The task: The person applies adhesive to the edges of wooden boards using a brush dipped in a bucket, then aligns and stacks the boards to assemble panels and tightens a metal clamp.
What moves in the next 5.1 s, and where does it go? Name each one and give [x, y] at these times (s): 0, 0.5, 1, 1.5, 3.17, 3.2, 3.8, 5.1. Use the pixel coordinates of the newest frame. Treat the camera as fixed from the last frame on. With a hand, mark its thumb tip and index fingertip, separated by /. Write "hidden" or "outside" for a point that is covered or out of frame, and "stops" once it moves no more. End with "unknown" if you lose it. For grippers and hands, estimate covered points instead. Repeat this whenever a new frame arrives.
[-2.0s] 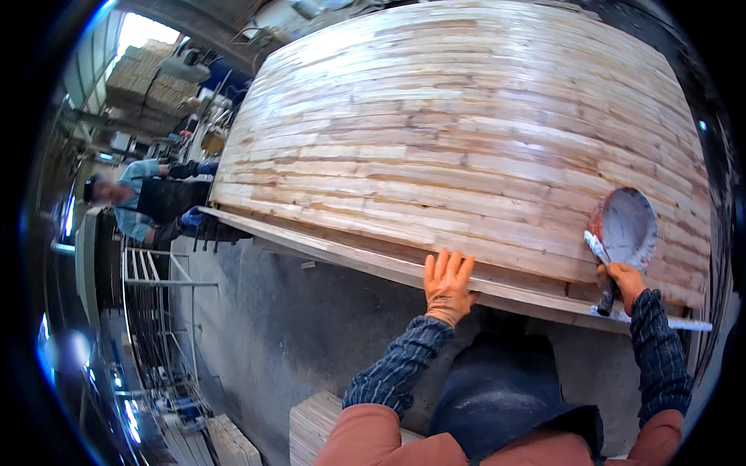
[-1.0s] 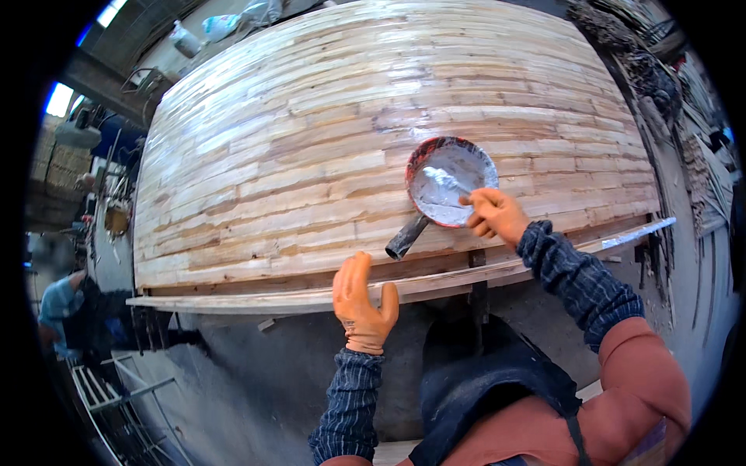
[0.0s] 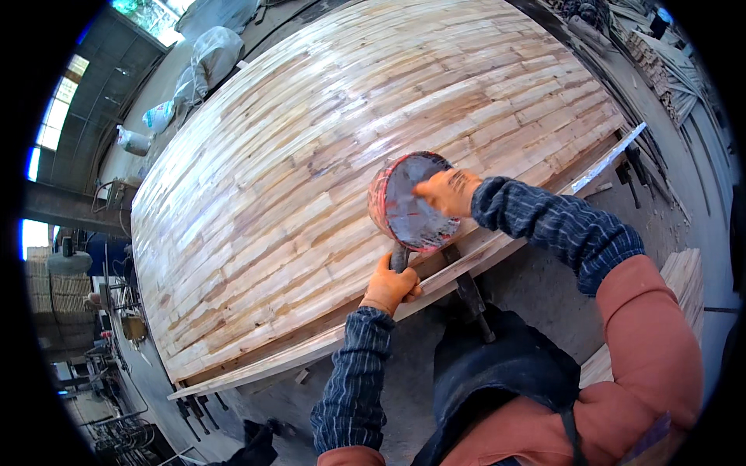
red glue pot with black handle: [413, 202] [417, 203] [421, 205] [423, 207] [385, 195] stops
glue-covered brush: [414, 196] [426, 194] [434, 202] [433, 223] [580, 201] [581, 202] [556, 216] [503, 239]
long narrow wooden board: [437, 283] [437, 283] [437, 283] [437, 283] [469, 248] [469, 248] [470, 239] [432, 272]
left hand: [413, 271]/[401, 256] [413, 273]/[400, 259] [415, 276]/[403, 259] [415, 277]/[403, 260] [389, 312]/[382, 300] [388, 313]/[380, 300] [385, 307]/[375, 296] [399, 310]/[390, 301]
right hand: [436, 202]/[426, 194] [447, 208]/[433, 195] [452, 212]/[441, 200] [437, 233]/[436, 230] [591, 218]/[585, 211] [592, 217]/[588, 207] [567, 238]/[566, 219] [522, 252]/[519, 239]

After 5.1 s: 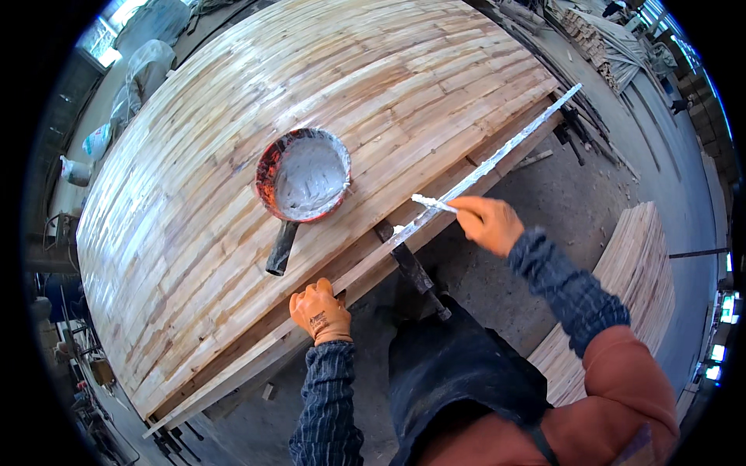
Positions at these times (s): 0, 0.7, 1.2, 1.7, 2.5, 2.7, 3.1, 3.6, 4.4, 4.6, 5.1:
glue-covered brush: [437, 204] [398, 240] [384, 258] [353, 293] [394, 228] [385, 251] [446, 213] [448, 225] [474, 206] [439, 223] [443, 194]
long narrow wooden board: [373, 259] [366, 264] [355, 274] [349, 280] [341, 287] stops
left hand: [340, 299]/[328, 291] [338, 297]/[330, 292] [330, 304]/[312, 286] [307, 320]/[290, 313] stops
right hand: [461, 214]/[455, 201] [427, 241]/[414, 228] [410, 283]/[405, 259] [381, 315]/[368, 291] [411, 217]/[413, 221] [410, 240]/[409, 243] [465, 233]/[461, 212] [464, 246]/[461, 226] [488, 228]/[485, 209] [464, 249]/[458, 230] [465, 200]/[458, 191]

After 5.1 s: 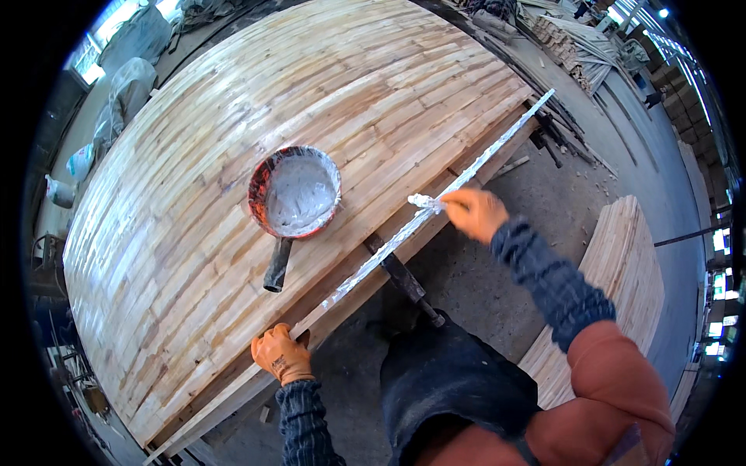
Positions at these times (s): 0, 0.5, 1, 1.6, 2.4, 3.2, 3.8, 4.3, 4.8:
red glue pot with black handle: [295, 192] [295, 192] [295, 192] [295, 192] [295, 192] [295, 192] [295, 192] [296, 195] [184, 311]
glue-covered brush: [430, 204] [425, 207] [447, 205] [352, 293] [358, 296] [313, 333] [357, 289] [315, 237] [210, 320]
long narrow wooden board: [333, 298] [333, 302] [328, 305] [318, 315] [301, 327] [300, 331] [292, 340] [335, 317] [335, 317]
left hand: [303, 335]/[287, 331] [304, 337]/[289, 331] [301, 337]/[286, 331] [275, 361]/[256, 350] [259, 375]/[246, 366] [260, 373]/[246, 368] [257, 381]/[232, 361] [292, 255]/[306, 258] [207, 387]/[209, 372]
right hand: [452, 208]/[444, 200] [446, 193]/[447, 199] [464, 192]/[464, 193] [390, 303]/[371, 292] [374, 321]/[370, 305] [331, 359]/[325, 343] [377, 315]/[374, 293] [342, 255]/[340, 246] [233, 341]/[222, 329]

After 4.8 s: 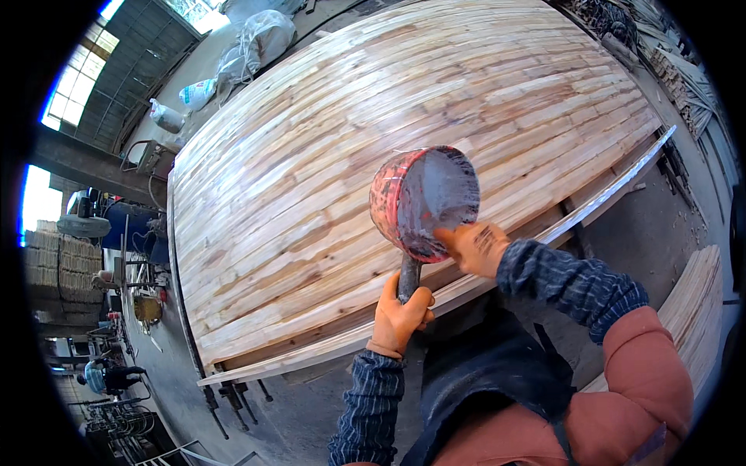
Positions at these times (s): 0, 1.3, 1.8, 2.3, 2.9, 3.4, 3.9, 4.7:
red glue pot with black handle: [424, 203] [315, 268] stops
glue-covered brush: [435, 225] [391, 315] [467, 311] [472, 297] [495, 288] [474, 291] [532, 260] [528, 257]
long narrow wooden board: [455, 292] [455, 292] [434, 305] [452, 285] [464, 278] [463, 279] [466, 277] [460, 280]
left hand: [425, 288]/[418, 277] [311, 318]/[326, 313] [327, 363]/[293, 347] [319, 350]/[305, 339] [324, 348]/[301, 329] [319, 349]/[300, 330] [319, 347]/[300, 332] [321, 350]/[306, 334]
right hand: [458, 249]/[443, 237] [415, 338]/[408, 324] [485, 325]/[478, 319] [488, 316]/[484, 308] [489, 323]/[484, 309] [491, 321]/[485, 298] [536, 287]/[538, 262] [530, 284]/[537, 259]

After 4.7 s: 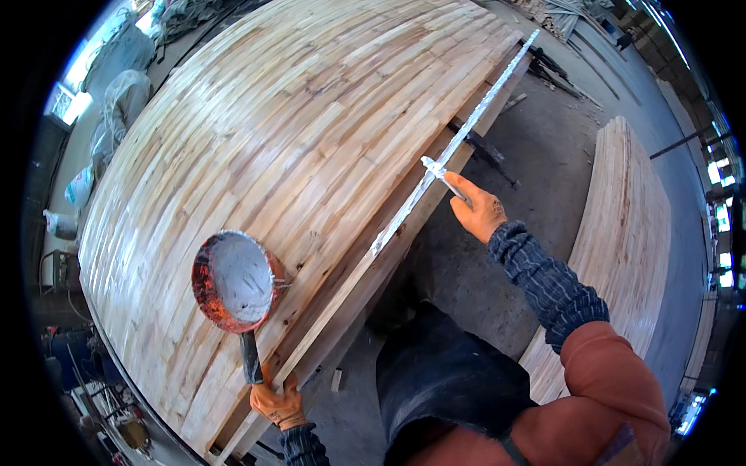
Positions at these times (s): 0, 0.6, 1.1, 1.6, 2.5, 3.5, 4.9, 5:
glue-covered brush: [442, 176] [389, 233] [380, 233] [379, 267] [422, 237] [366, 267] [424, 207] [431, 194]
long narrow wooden board: [386, 235] [373, 251] [373, 258] [375, 255] [387, 265] [363, 269] [374, 248] [377, 242]
left hand: [290, 375]/[266, 367] [288, 377]/[267, 367] [295, 375]/[273, 368] [299, 372]/[276, 370] [311, 348]/[299, 351] [295, 366]/[276, 363] [290, 372]/[272, 366] [291, 374]/[272, 366]
right hand: [457, 199]/[451, 173] [424, 251]/[406, 226] [399, 216]/[396, 218] [420, 265]/[395, 257] [446, 258]/[443, 248] [385, 274]/[386, 258] [439, 226]/[437, 209] [448, 212]/[446, 197]

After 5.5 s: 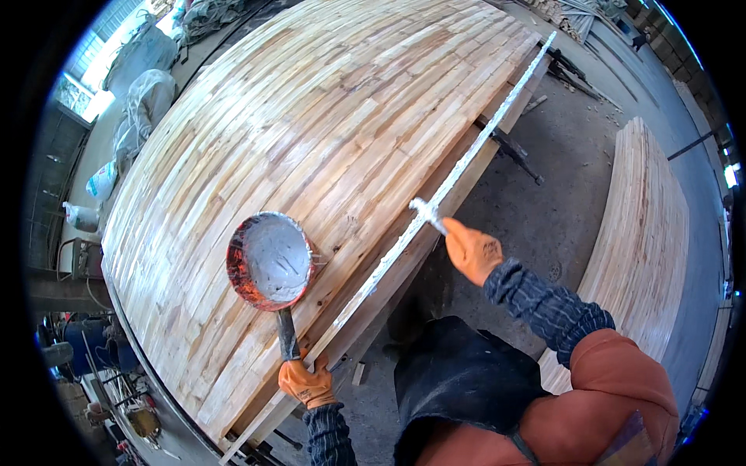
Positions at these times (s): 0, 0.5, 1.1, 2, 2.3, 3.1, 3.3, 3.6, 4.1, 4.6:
red glue pot with black handle: [270, 261] [270, 261] [260, 267] [221, 333] [221, 339] [209, 318] stops
glue-covered brush: [430, 217] [312, 244] [294, 262] [260, 340] [247, 367] [339, 346] [361, 329] [381, 295] [362, 315] [317, 365]
long narrow wooden board: [404, 240] [375, 285] [367, 298] [367, 298] [367, 298] [367, 298] [369, 293] [387, 265] [380, 268] [359, 292]
left hand: [320, 360]/[303, 348] [325, 357]/[289, 352] [283, 306]/[299, 309] [278, 396]/[261, 378] [278, 402]/[263, 384] [212, 385]/[216, 375] [262, 420]/[235, 417] [266, 417]/[249, 410] [268, 416]/[253, 412] [270, 415]/[255, 409]
right hand: [451, 236]/[450, 220] [340, 251]/[343, 245] [313, 262]/[325, 261] [269, 344]/[274, 333] [255, 373]/[257, 362] [366, 354]/[358, 345] [386, 343]/[380, 328] [406, 309]/[400, 292] [380, 335]/[379, 317] [336, 386]/[333, 367]

